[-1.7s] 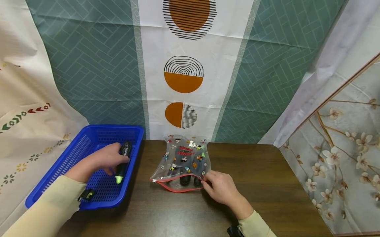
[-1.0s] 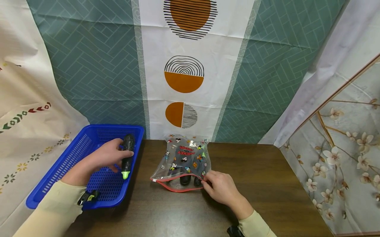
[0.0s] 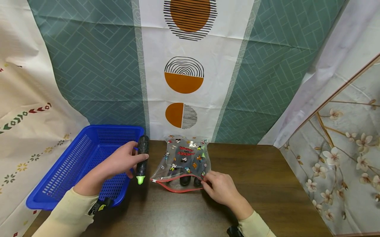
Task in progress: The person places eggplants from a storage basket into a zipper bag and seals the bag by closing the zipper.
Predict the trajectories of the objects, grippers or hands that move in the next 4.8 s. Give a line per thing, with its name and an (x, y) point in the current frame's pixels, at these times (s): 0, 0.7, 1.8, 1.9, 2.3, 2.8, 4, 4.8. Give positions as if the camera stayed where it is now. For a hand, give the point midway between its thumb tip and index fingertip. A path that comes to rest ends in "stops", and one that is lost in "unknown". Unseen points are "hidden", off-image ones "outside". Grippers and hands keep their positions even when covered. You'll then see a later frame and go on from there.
dark eggplant with green stem: (142, 159) (153, 163) (170, 177) (170, 179) (174, 185) (175, 193) (173, 200) (173, 195)
left hand: (141, 151) (151, 154) (170, 170) (171, 171) (175, 179) (176, 188) (175, 199) (174, 196)

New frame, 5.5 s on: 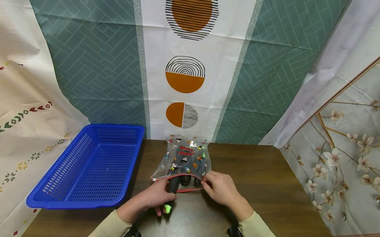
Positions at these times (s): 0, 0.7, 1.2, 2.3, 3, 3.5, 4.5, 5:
dark eggplant with green stem: (173, 188) (172, 185) (172, 183) (172, 182) (174, 177) (176, 174) (178, 167) (179, 164)
left hand: (173, 196) (170, 196) (171, 193) (172, 194) (173, 190) (175, 189) stops

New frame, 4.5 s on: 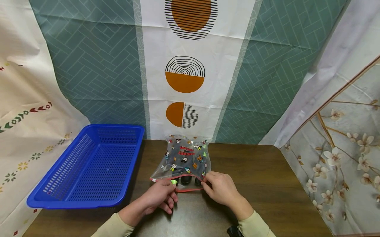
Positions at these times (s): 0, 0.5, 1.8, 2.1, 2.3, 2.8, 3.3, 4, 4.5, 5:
left hand: (176, 189) (178, 187) (179, 181) (178, 185) (176, 186) (171, 188) (167, 184) (160, 185) stops
right hand: (202, 185) (202, 185) (202, 185) (202, 185) (202, 185) (205, 183) (208, 181) (210, 179) (211, 178) (206, 178)

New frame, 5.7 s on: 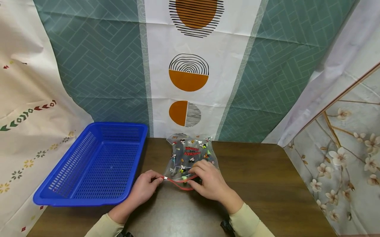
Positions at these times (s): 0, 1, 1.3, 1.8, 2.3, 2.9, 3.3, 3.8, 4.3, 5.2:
right hand: (187, 178) (167, 181) (165, 181) (163, 180) (164, 180) (165, 180) (169, 180) (173, 180) (178, 180) (188, 180)

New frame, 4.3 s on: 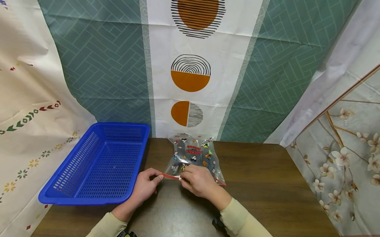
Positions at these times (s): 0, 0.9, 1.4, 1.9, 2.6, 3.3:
right hand: (180, 180) (190, 180) (197, 180) (203, 180) (210, 180) (219, 180)

